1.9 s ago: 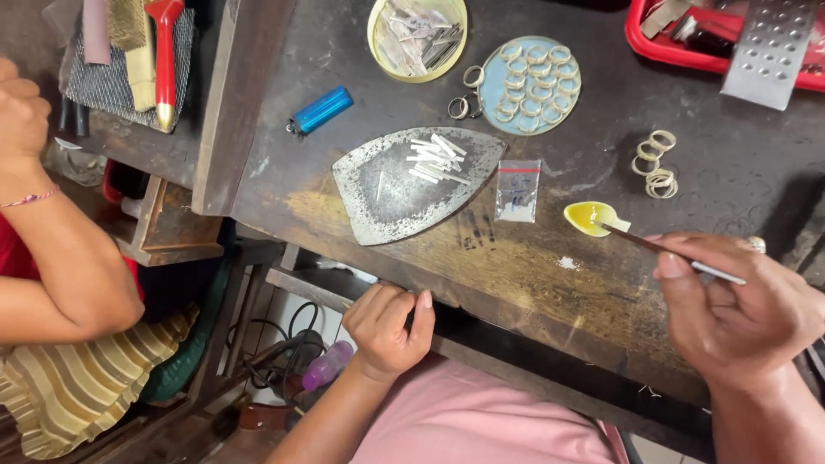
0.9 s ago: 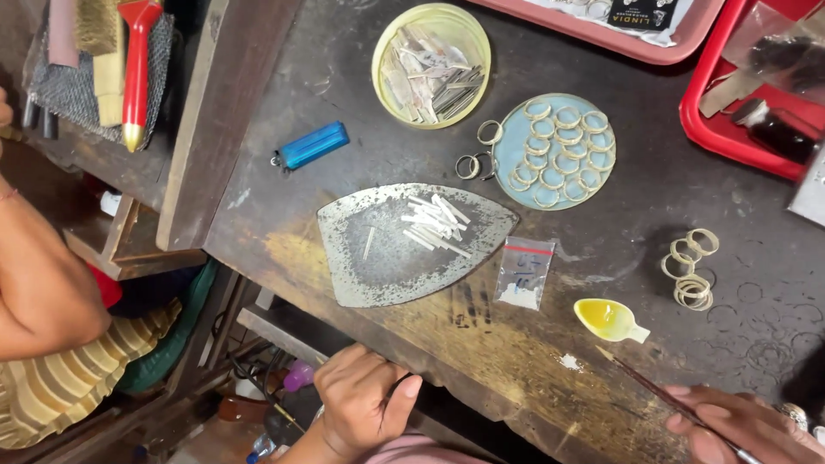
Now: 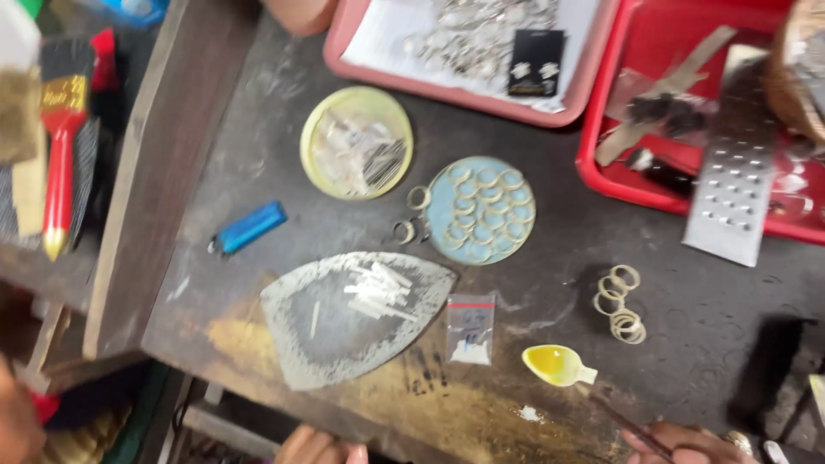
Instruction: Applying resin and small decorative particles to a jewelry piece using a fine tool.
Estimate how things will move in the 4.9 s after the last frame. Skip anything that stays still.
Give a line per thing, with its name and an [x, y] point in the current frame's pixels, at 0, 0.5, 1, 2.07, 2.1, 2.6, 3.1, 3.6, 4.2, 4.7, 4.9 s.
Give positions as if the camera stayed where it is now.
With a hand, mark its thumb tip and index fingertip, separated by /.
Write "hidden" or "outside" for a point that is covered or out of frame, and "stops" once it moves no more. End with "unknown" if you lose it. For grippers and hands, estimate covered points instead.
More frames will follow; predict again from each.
thin brown-handled paintbrush: [638, 436] [661, 456] outside [745, 402] [747, 403] [717, 394] [728, 412] [708, 409] outside outside outside
silver ring: [625, 277] [625, 277] [625, 277] [625, 277] [625, 277] [601, 315] [572, 359] [537, 414] [532, 418] [533, 439] [534, 443]
right hand: [683, 454]/[647, 451] [636, 463]/[610, 445] outside [735, 393]/[710, 366] [736, 394]/[713, 366] [737, 409]/[722, 379] [745, 421]/[728, 403] [729, 419]/[711, 387] [630, 438]/[617, 424] [538, 456]/[556, 436] [544, 446]/[550, 440]

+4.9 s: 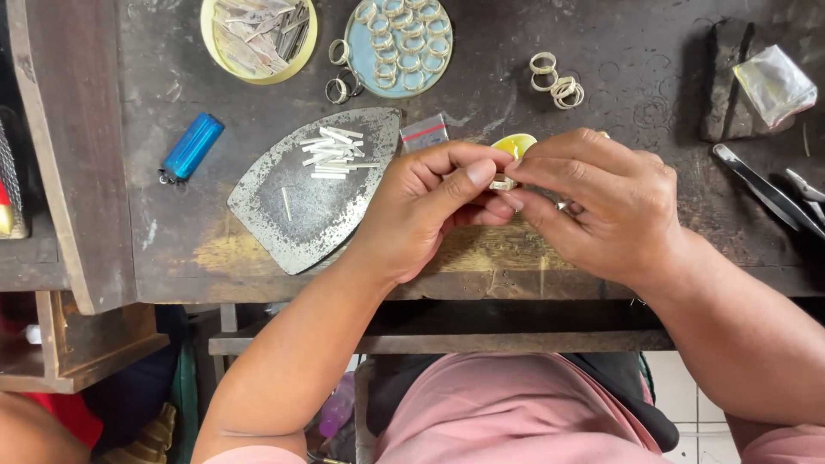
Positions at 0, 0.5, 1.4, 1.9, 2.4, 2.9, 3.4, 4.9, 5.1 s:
thin brown-handled paintbrush: [566, 205] [582, 202] [576, 190] [589, 184] [581, 185] stops
silver ring: [501, 182] [509, 180] [490, 163] [481, 161] [482, 170] [491, 175] stops
left hand: [488, 169]/[513, 164] [502, 199]/[504, 167] [503, 185]/[491, 181] [476, 161]/[485, 164] [479, 170]/[481, 184] [485, 174]/[488, 188] [482, 173]/[479, 190] [482, 174]/[488, 157] [484, 174]/[488, 159]
right hand: [510, 179]/[511, 165] [517, 181]/[523, 170] [524, 166]/[521, 156] [533, 156]/[530, 141] [531, 157]/[525, 144] stops

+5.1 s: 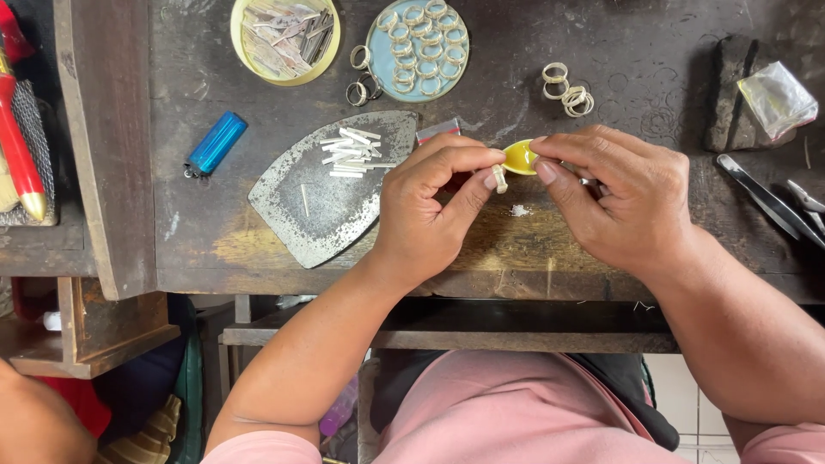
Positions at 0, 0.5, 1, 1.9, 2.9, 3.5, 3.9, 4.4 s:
thin brown-handled paintbrush: [590, 183] [589, 186] [589, 187] [587, 187] [591, 193] [582, 198] stops
silver ring: [499, 178] [514, 174] [501, 168] [508, 172] [506, 191] [512, 196] [512, 200] [514, 203]
left hand: [497, 173]/[502, 159] [506, 179]/[500, 168] [508, 186]/[501, 187] [511, 187]/[503, 184] [499, 181]/[513, 167] [509, 186]/[522, 175] [507, 188]/[525, 180] [497, 187]/[520, 180]
right hand: [540, 159]/[533, 147] [542, 160]/[535, 151] [544, 159]/[536, 150] [543, 160]/[537, 153] [538, 166]/[537, 158] [522, 181]/[532, 171] stops

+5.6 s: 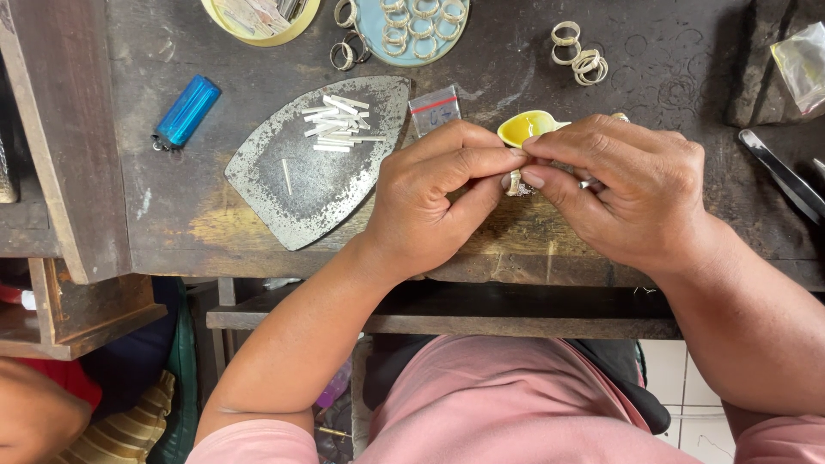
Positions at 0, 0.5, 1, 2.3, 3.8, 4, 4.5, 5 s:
thin brown-handled paintbrush: [589, 184] [589, 185] [588, 184] [629, 172] stops
silver ring: [514, 183] [513, 182] [514, 181] [504, 164] [510, 168] [512, 171] stops
long metal tweezers: [789, 177] [789, 177] [789, 177] hidden [643, 248] [641, 247] [619, 251] [618, 253]
left hand: [499, 164]/[524, 157] [499, 164]/[524, 157] [502, 166]/[525, 156] [498, 176]/[494, 176] [515, 182]/[506, 187] [514, 183]/[502, 191] [516, 186]/[500, 194] [520, 187]/[502, 193]

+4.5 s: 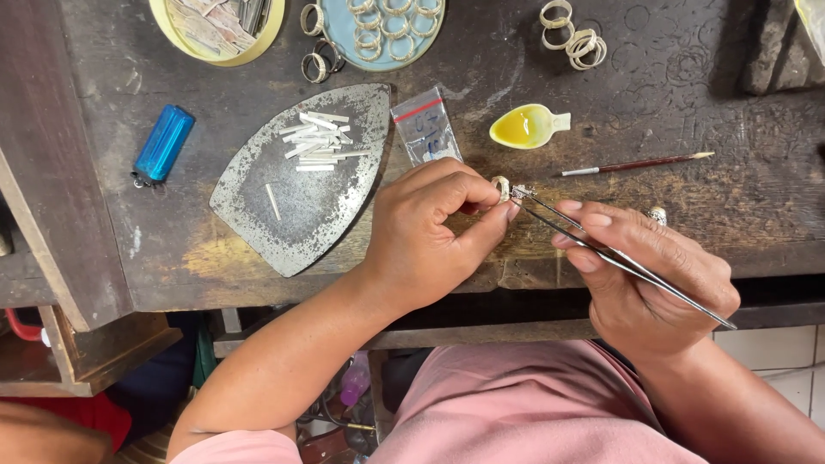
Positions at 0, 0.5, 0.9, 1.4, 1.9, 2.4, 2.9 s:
silver ring: [500, 188] [501, 190] [499, 190] [500, 190] [497, 189] [505, 192] [516, 211]
long metal tweezers: [629, 262] [624, 262] [609, 264] [620, 258] [599, 267] [674, 247] [653, 207]
left hand: [509, 198]/[492, 210] [513, 199]/[495, 208] [510, 198]/[491, 211] [512, 197]/[496, 208] [507, 196]/[491, 214] [505, 200]/[496, 199] [506, 209]/[509, 210]
right hand: [576, 240]/[588, 227] [570, 240]/[585, 227] [563, 242]/[577, 237] [574, 241]/[583, 224] [552, 241]/[570, 237] [613, 238]/[623, 224] [612, 224]/[609, 203]

